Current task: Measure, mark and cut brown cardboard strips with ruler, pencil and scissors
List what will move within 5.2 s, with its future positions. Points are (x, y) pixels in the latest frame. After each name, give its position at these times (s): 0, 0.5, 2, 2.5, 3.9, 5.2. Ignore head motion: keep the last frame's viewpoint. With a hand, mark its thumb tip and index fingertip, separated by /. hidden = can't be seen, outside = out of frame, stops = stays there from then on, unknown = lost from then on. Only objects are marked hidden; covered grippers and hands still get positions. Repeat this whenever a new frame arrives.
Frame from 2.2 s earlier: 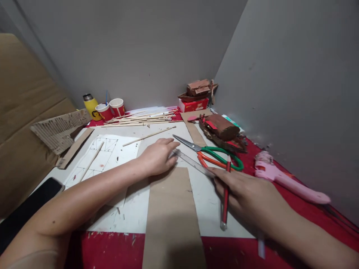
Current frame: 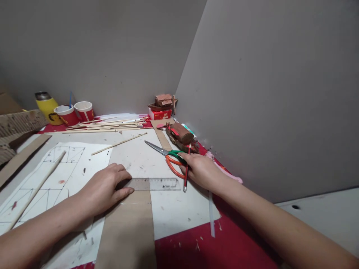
clear plastic ruler: (153, 184) (152, 185) (147, 185) stops
red pencil: (187, 169) (193, 165) (177, 197) (178, 198) (178, 195) (178, 194)
scissors with green and orange handles: (171, 156) (177, 153) (180, 154) stops
left hand: (131, 187)/(132, 183) (132, 188)/(132, 183) (139, 214)/(145, 194) (141, 222)/(148, 198) (140, 221)/(146, 197) (139, 215)/(147, 196)
right hand: (184, 164)/(177, 159) (186, 162)/(183, 153) (164, 189)/(157, 181) (166, 191)/(155, 183) (167, 188)/(157, 180) (168, 186)/(156, 179)

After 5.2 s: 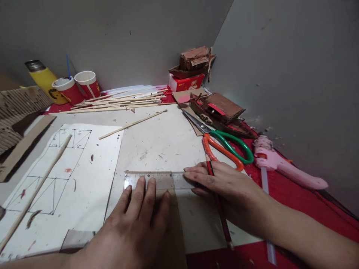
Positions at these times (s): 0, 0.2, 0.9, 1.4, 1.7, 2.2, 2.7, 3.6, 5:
red pencil: (219, 202) (219, 203) (218, 202) (219, 201) (219, 201) (219, 201) (220, 202) (220, 203) (274, 179)
left hand: (157, 216)/(167, 194) (159, 216)/(167, 193) (162, 213)/(167, 194) (161, 214)/(167, 194) (154, 210)/(162, 193) (142, 190)/(152, 190) (157, 215)/(154, 186) (149, 216)/(156, 191) (155, 218)/(156, 190)
right hand: (199, 185)/(182, 177) (199, 187)/(183, 178) (198, 186)/(183, 176) (199, 186)/(184, 178) (199, 186)/(184, 178) (199, 186)/(184, 178) (201, 186)/(182, 181) (204, 187)/(184, 179) (224, 168)/(183, 158)

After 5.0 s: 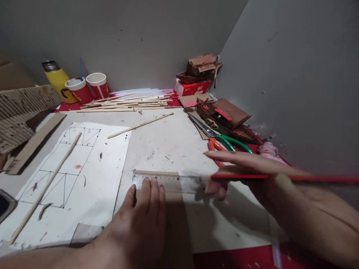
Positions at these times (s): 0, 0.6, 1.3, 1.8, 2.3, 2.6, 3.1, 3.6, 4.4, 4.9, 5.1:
red pencil: (286, 179) (179, 141) (178, 145) (178, 144) (182, 145) (190, 149) (237, 220) (236, 218) stops
right hand: (236, 168)/(195, 158) (152, 160)/(161, 167) (152, 166)/(160, 173) (153, 165)/(160, 172) (154, 164)/(161, 171) (158, 162)/(162, 171) (203, 196)/(192, 177) (206, 192)/(196, 179) stops

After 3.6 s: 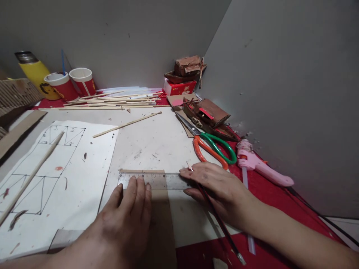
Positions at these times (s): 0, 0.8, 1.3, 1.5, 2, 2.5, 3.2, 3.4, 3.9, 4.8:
clear plastic ruler: (159, 181) (160, 181) (159, 181) (160, 181) (160, 180) (160, 180) (160, 180) (159, 181) (179, 181) (186, 181)
red pencil: (214, 211) (216, 211) (214, 209) (215, 210) (215, 210) (215, 211) (255, 204) (208, 206) (234, 207) (223, 208)
left hand: (152, 213)/(150, 187) (150, 211)/(151, 187) (150, 211)/(151, 186) (149, 211)/(150, 186) (152, 211)/(152, 188) (151, 211)/(154, 188) (150, 216)/(156, 189) (151, 217)/(156, 190) (150, 215)/(157, 192) (152, 216)/(165, 194)
right hand: (189, 189)/(180, 177) (191, 187)/(182, 177) (190, 187)/(181, 176) (190, 187)/(181, 176) (190, 186)/(181, 177) (189, 186)/(180, 176) (199, 181)/(182, 167) (185, 190)/(173, 174) (203, 188)/(190, 176) (200, 187)/(185, 177)

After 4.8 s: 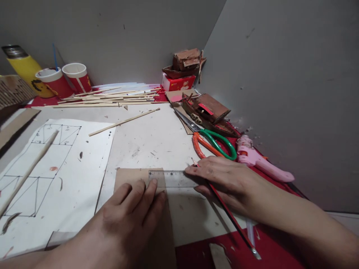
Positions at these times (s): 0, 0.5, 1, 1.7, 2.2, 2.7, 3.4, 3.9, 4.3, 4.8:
red pencil: (223, 205) (219, 205) (220, 205) (221, 206) (221, 206) (230, 146) (172, 138) stops
right hand: (199, 185)/(185, 175) (195, 185)/(181, 175) (197, 184)/(181, 174) (197, 183)/(181, 175) (197, 184)/(181, 174) (173, 159)/(170, 172) (143, 159)/(154, 167) stops

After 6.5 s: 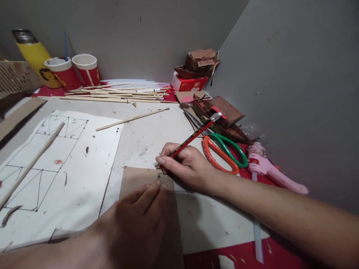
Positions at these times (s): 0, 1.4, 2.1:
clear plastic ruler: (192, 188) (195, 185) (180, 189)
red pencil: (189, 140) (223, 214) (212, 226)
left hand: (164, 221)/(171, 201) (157, 218)/(166, 197) (134, 227)/(136, 207)
right hand: (156, 159)/(165, 169) (204, 193)/(192, 183) (189, 202)/(179, 185)

